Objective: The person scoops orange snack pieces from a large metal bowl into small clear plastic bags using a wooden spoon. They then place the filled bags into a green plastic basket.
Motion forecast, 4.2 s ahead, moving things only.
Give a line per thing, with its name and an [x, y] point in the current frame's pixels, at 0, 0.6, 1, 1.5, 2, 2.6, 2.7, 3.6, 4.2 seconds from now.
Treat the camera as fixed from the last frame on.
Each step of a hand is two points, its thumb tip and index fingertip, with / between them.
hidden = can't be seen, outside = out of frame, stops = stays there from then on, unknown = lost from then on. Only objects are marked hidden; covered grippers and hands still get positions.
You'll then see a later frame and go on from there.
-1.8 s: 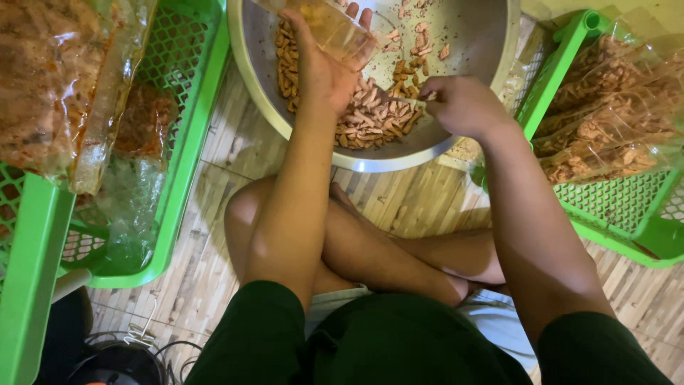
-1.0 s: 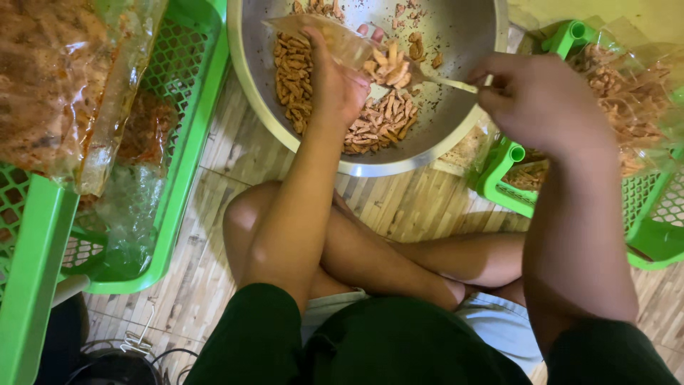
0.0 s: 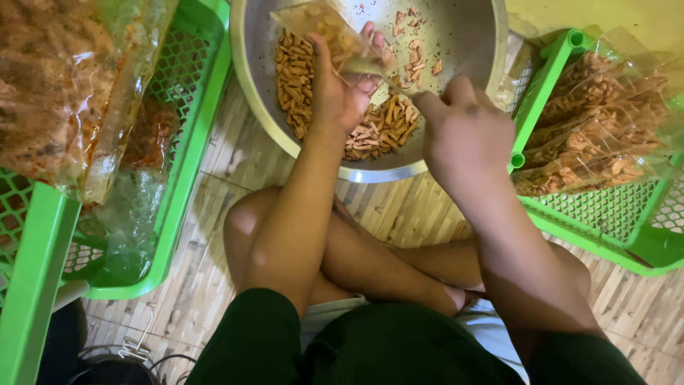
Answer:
small clear plastic bag: [329, 32] [329, 31] [326, 35] [326, 38] [332, 42] [335, 44] stops
metal spoon: [391, 82] [391, 71] [412, 86] [436, 88] [395, 117] [384, 130] [386, 131] [459, 87] [400, 65]
left hand: [308, 37]/[371, 27] [309, 37]/[349, 20] [306, 36]/[326, 18] [297, 37]/[336, 22] [297, 36]/[339, 21] [296, 35]/[342, 19] [298, 36]/[338, 19] [302, 34]/[332, 26] [314, 37]/[331, 27]
right hand: [440, 120]/[424, 103] [442, 111]/[418, 88] [467, 120]/[448, 107] [480, 106]/[464, 101] [415, 134]/[398, 124] [401, 128]/[396, 129] [411, 130]/[404, 132] [518, 101]/[504, 98] [439, 76]/[427, 66]

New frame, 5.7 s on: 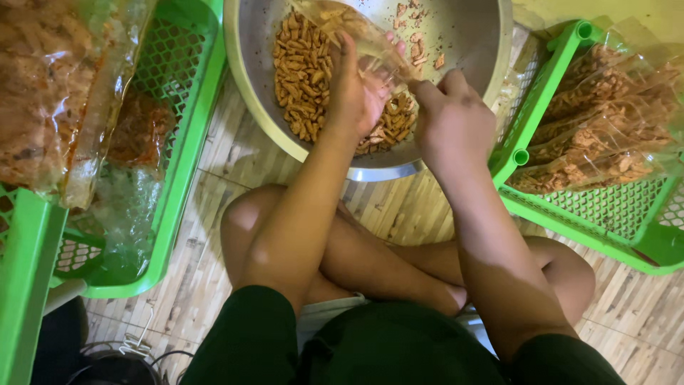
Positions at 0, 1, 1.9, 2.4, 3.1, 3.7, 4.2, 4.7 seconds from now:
small clear plastic bag: [353, 34] [334, 34] [335, 34] [338, 37] [346, 41] [341, 29] [344, 29] [351, 33]
metal spoon: [400, 74] [438, 101] [400, 109] [444, 103] [412, 81] [408, 82] [391, 75] [396, 73]
left hand: [340, 37]/[352, 23] [308, 32]/[321, 21] [308, 32]/[326, 19] [307, 27]/[346, 19] [327, 34]/[329, 23] [319, 30]/[354, 16] [341, 34]/[346, 17] [342, 36]/[354, 22]
right hand: [435, 105]/[416, 85] [474, 110]/[462, 111] [435, 110]/[421, 111] [493, 116]/[478, 111] [453, 97]/[438, 86] [452, 111]/[444, 107] [429, 101]/[410, 82] [444, 101]/[420, 86]

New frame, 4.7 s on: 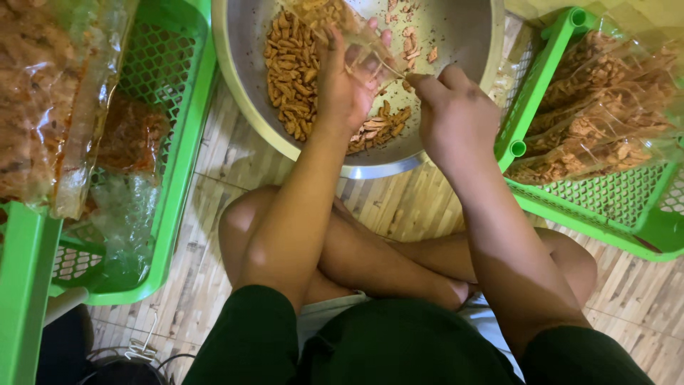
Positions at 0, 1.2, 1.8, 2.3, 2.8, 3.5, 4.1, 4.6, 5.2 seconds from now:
small clear plastic bag: [340, 29] [329, 36] [328, 36] [333, 38] [323, 30] [331, 30] [328, 26] [317, 30] [327, 33]
metal spoon: [387, 67] [363, 122] [396, 104] [444, 80] [369, 52] [380, 66] [381, 66] [445, 86] [364, 122]
left hand: [330, 32]/[343, 17] [291, 20]/[312, 16] [290, 23]/[309, 14] [303, 25]/[320, 16] [300, 27]/[328, 13] [322, 25]/[347, 15] [311, 24]/[334, 17] [293, 22]/[293, 24] [297, 23]/[313, 10]
right hand: [436, 93]/[411, 79] [379, 128]/[366, 124] [436, 109]/[427, 107] [505, 93]/[489, 90] [408, 71]/[400, 56] [429, 89]/[410, 80] [422, 87]/[417, 79] [487, 97]/[478, 97] [388, 128]/[384, 129]

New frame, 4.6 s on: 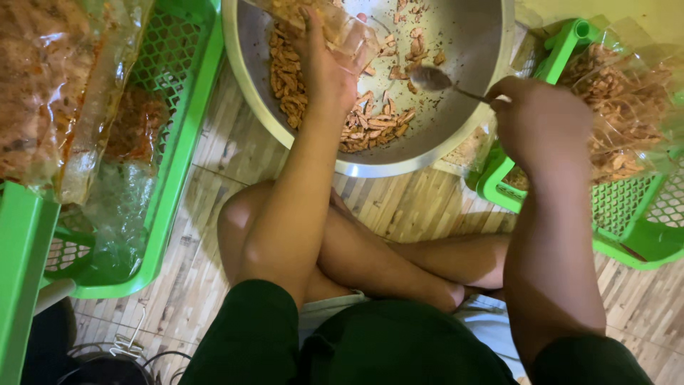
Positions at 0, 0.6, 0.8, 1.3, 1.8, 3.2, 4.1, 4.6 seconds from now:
small clear plastic bag: [329, 24] [338, 28] [335, 28] [340, 29] [344, 27] [335, 19] stops
metal spoon: [455, 89] [371, 121] [374, 120] [406, 107] [450, 81] [390, 61] [436, 77] [434, 108]
left hand: [308, 14]/[304, 17] [309, 16]/[325, 4] [309, 17]/[322, 7] [306, 14]/[324, 2] [320, 14]/[338, 10] [318, 11]/[352, 11] [310, 10]/[338, 3] [309, 11]/outside
right hand: [498, 102]/[487, 101] [394, 128]/[390, 129] [390, 122]/[389, 124] [445, 118]/[436, 113] [508, 101]/[496, 99] [433, 84]/[422, 77] [486, 102]/[479, 93] [481, 117]/[470, 119]

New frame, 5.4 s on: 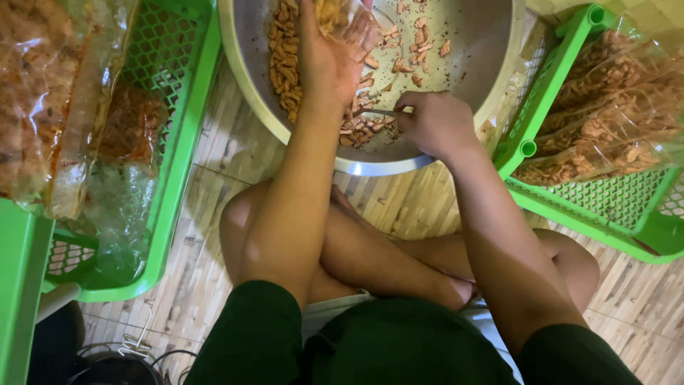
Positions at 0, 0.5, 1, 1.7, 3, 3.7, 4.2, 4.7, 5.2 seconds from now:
metal spoon: [376, 111] [436, 90] [426, 64] [422, 63] [398, 57] [442, 97] [368, 103] [396, 98] [458, 69]
left hand: outside outside [328, 7]/[353, 5] [319, 2]/outside [329, 3]/outside outside outside outside [325, 8]/[355, 2]
right hand: [399, 113]/[399, 111] [485, 105]/[476, 101] [470, 81]/[467, 70] [496, 92]/[473, 87] [458, 96]/[441, 81] [481, 115]/[482, 121] [385, 108]/[381, 104] [431, 108]/[424, 103] [519, 97]/[511, 88]

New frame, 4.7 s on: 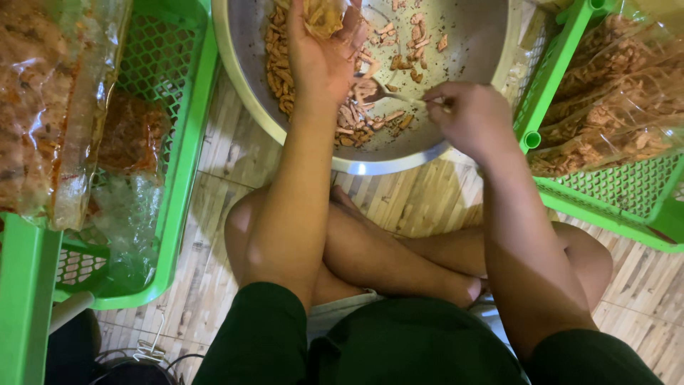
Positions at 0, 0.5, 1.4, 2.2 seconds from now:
small clear plastic bag: [326, 16] [338, 20] [336, 22] [343, 20]
metal spoon: [393, 95] [453, 63] [415, 61] [419, 48]
left hand: outside [318, 10]/[348, 2] [314, 10]/outside [329, 8]/[347, 10]
right hand: [429, 103]/[422, 99] [517, 88]/[508, 80] [482, 83]/[473, 86] [477, 79]/[470, 76]

